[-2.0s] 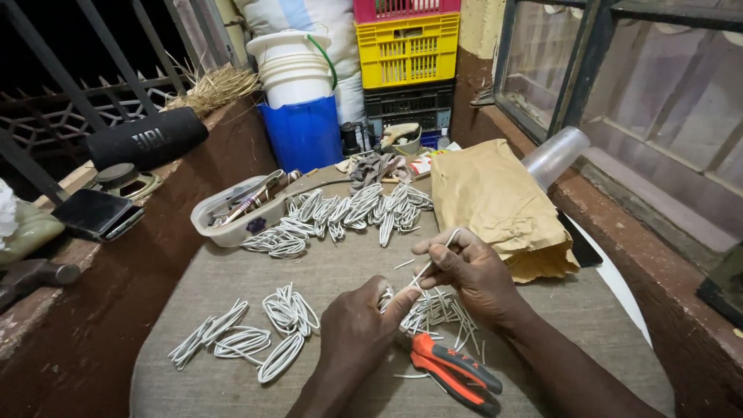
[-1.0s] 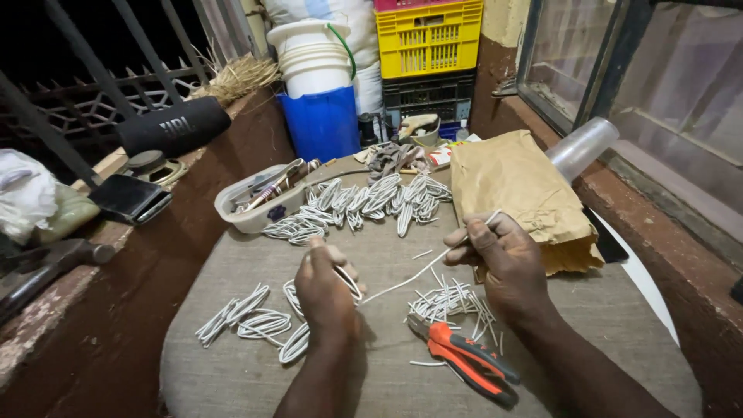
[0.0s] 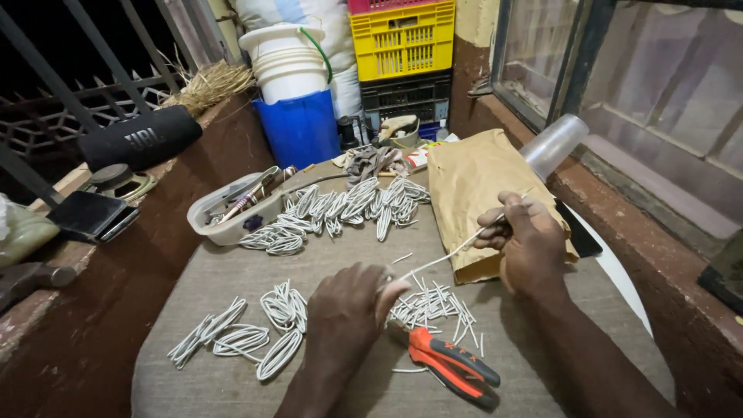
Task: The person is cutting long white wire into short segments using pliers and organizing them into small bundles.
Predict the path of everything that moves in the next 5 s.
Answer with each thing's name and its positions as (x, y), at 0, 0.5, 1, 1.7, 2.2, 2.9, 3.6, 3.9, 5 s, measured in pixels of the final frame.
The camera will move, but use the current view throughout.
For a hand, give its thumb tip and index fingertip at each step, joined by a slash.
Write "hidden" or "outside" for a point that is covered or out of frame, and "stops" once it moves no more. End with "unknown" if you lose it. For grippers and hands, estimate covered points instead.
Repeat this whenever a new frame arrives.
long white wire: (412, 273) (441, 283) (450, 279) (418, 272) (425, 271) (389, 264) (379, 254) (381, 253) (430, 276)
left hand: (406, 291)/(383, 280) (424, 323)/(434, 280) (420, 322)/(445, 276) (413, 301)/(421, 265) (414, 303)/(424, 265) (385, 279)/(404, 261) (379, 273)/(394, 256) (382, 273)/(399, 256) (420, 304)/(422, 287)
right hand: (510, 199)/(499, 198) (505, 202)/(494, 198) (501, 199)/(494, 193) (419, 250)/(422, 256) (440, 238)/(428, 233) (522, 204)/(442, 196) (443, 247)/(438, 215) (445, 243)/(439, 216) (458, 225)/(438, 229)

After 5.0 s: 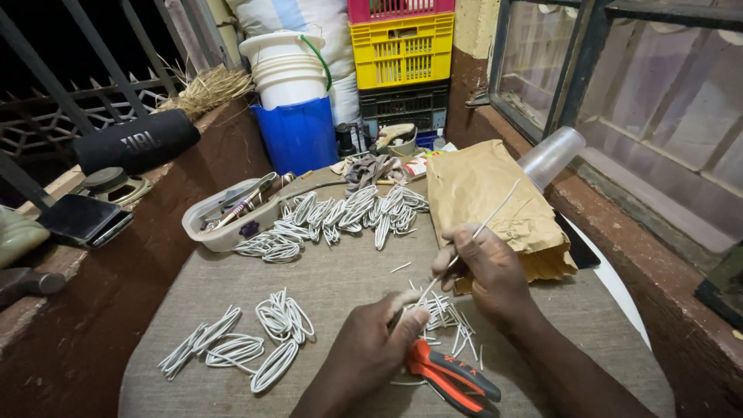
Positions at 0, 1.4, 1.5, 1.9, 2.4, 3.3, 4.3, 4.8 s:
long white wire: (432, 284) (475, 295) (478, 292) (475, 286) (461, 257) (458, 246) (437, 249) (449, 266)
left hand: (422, 313)/(423, 295) (450, 369)/(451, 340) (459, 391)/(438, 360) (441, 361)/(428, 353) (401, 298)/(370, 300) (405, 293)/(374, 315) (383, 281)/(352, 313) (409, 313)/(419, 279)
right hand: (461, 234)/(440, 237) (498, 210)/(471, 221) (498, 209)/(470, 219) (512, 204)/(482, 207) (544, 204)/(517, 207) (523, 213)/(484, 230) (503, 223)/(456, 239) (504, 216)/(477, 240)

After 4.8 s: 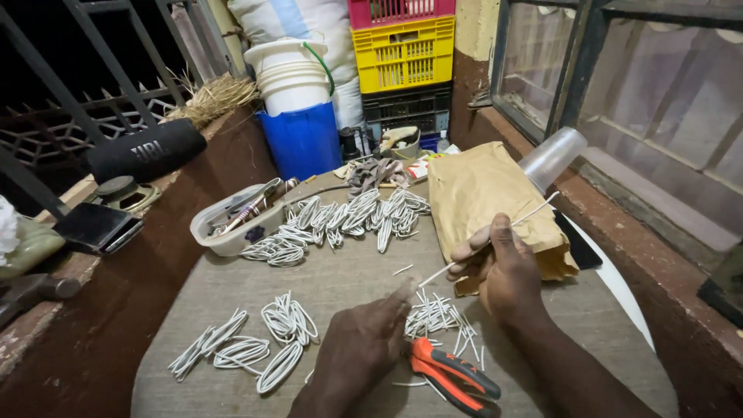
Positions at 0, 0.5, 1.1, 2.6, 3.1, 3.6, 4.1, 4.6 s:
long white wire: (447, 268) (470, 269) (447, 242) (483, 243) (461, 248) (454, 254) (458, 258) (469, 260)
left hand: (408, 315)/(418, 281) (393, 298)/(405, 272) (399, 294)/(387, 334) (454, 353)/(423, 363) (386, 293)/(401, 313) (385, 286)/(382, 291) (388, 285)/(360, 298) (386, 280)/(358, 300)
right hand: (502, 218)/(475, 242) (516, 207)/(492, 233) (445, 249)/(425, 265) (487, 218)/(470, 218) (449, 259)/(453, 249) (433, 262)/(431, 251) (427, 267)/(425, 257) (427, 266)/(430, 259)

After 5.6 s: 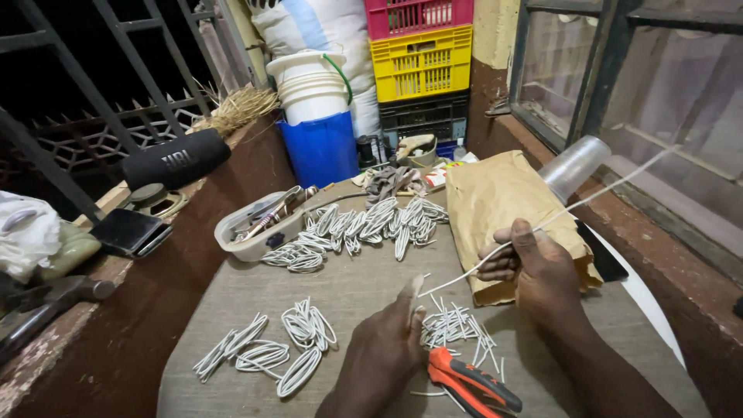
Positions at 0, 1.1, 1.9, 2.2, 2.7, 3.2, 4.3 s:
long white wire: (534, 230) (506, 222) (538, 221) (525, 231) (523, 234) (439, 260) (336, 321)
left hand: (422, 316)/(419, 276) (436, 322)/(423, 318) (430, 318)/(415, 320) (422, 324)/(400, 301) (418, 323)/(396, 277) (371, 298)/(371, 277) (421, 308)/(407, 313)
right hand: (518, 224)/(496, 238) (445, 277)/(449, 266) (441, 276)/(452, 274) (484, 251)/(472, 240) (532, 223)/(511, 235) (537, 221)/(511, 234) (448, 288)/(452, 298)

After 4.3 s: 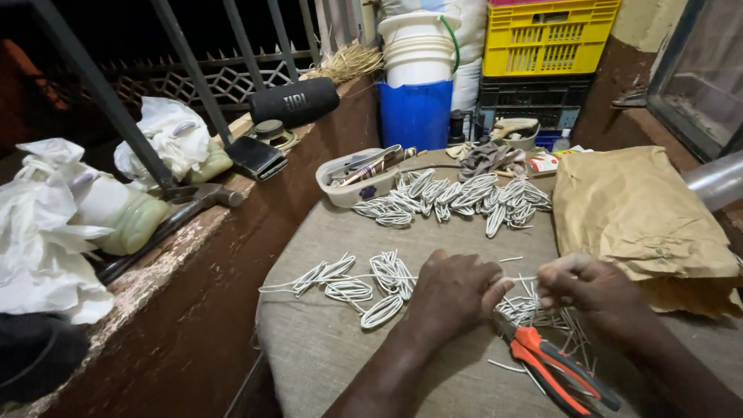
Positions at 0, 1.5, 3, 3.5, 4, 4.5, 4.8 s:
long white wire: (418, 278) (398, 297) (408, 296) (404, 293) (408, 286) (413, 290) (415, 288)
orange and black pliers: (549, 361) (537, 292) (532, 288) (533, 284) (546, 281) (553, 280) (540, 286)
left hand: (513, 285)/(494, 287) (477, 257)/(473, 249) (497, 263)/(493, 252) (490, 264)/(486, 254) (496, 264)/(496, 253) (499, 268)/(506, 247) (491, 270)/(489, 245)
right hand: (542, 274)/(542, 286) (537, 310)/(529, 320) (515, 300)/(522, 307) (512, 299)/(523, 255) (520, 293)/(513, 271) (523, 285)/(525, 299) (516, 300)/(518, 305)

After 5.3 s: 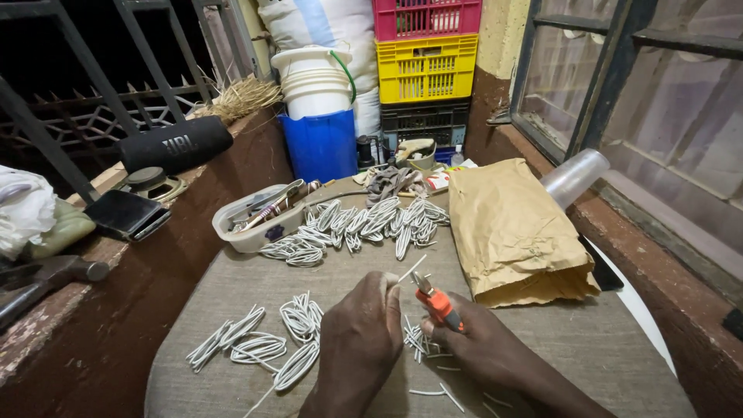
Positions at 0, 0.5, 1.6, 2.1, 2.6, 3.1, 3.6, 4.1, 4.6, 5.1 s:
long white wire: (334, 334) (333, 342) (328, 338) (339, 339) (339, 326) (333, 327) (336, 332) (350, 337) (358, 322) (356, 330)
orange and black pliers: (442, 309) (442, 311) (447, 302) (438, 316) (457, 295) (448, 302) (448, 306) (441, 312) (455, 298) (455, 305)
left hand: (397, 290)/(395, 289) (407, 296)/(401, 291) (398, 302)/(400, 278) (408, 295)/(402, 297) (403, 300)/(400, 284) (406, 294)/(409, 280) (391, 300)/(391, 272) (409, 302)/(405, 296) (404, 302)/(399, 289) (411, 303)/(421, 288)
right hand: (424, 325)/(414, 303) (420, 321)/(421, 318) (430, 319)/(421, 314) (416, 328)/(409, 319) (435, 304)/(427, 285) (427, 304)/(425, 329) (432, 321)/(419, 309) (419, 322)/(409, 307) (431, 305)/(427, 312) (443, 307)/(427, 338)

